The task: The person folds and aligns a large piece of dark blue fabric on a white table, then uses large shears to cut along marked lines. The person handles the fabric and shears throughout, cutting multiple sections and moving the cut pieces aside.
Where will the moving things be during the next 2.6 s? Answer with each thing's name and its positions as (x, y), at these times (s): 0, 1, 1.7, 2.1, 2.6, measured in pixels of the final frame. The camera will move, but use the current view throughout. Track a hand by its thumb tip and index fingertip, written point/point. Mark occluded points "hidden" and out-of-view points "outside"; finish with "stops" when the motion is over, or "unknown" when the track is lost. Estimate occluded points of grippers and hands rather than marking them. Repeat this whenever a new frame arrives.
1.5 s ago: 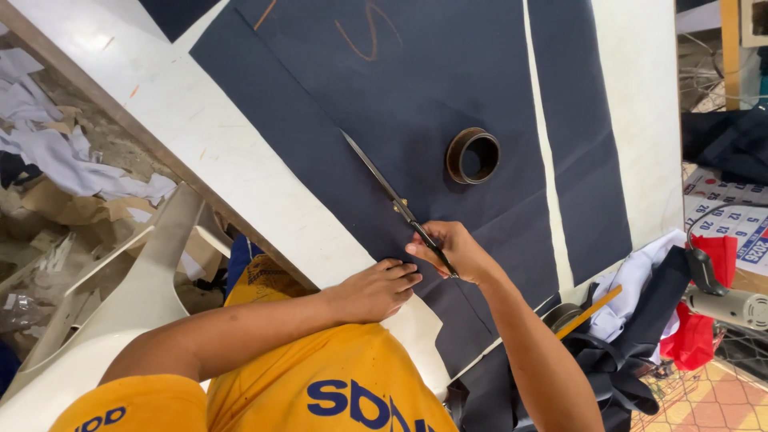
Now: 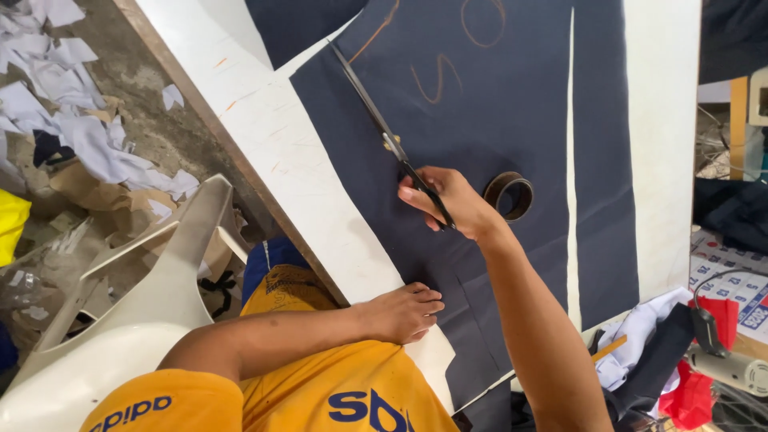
large metal shears: (395, 148) (461, 400) outside (448, 426) (456, 410)
narrow dark blue fabric strip: (372, 204) (411, 276) (491, 300) (373, 249) (312, 258)
left hand: (426, 329)/(430, 321) (404, 258)/(413, 248) (529, 345)/(520, 330) (379, 249)/(373, 235) (330, 217)/(324, 206)
right hand: (398, 193)/(404, 192) (440, 412)/(439, 411) outside outside (448, 423)/(435, 415)

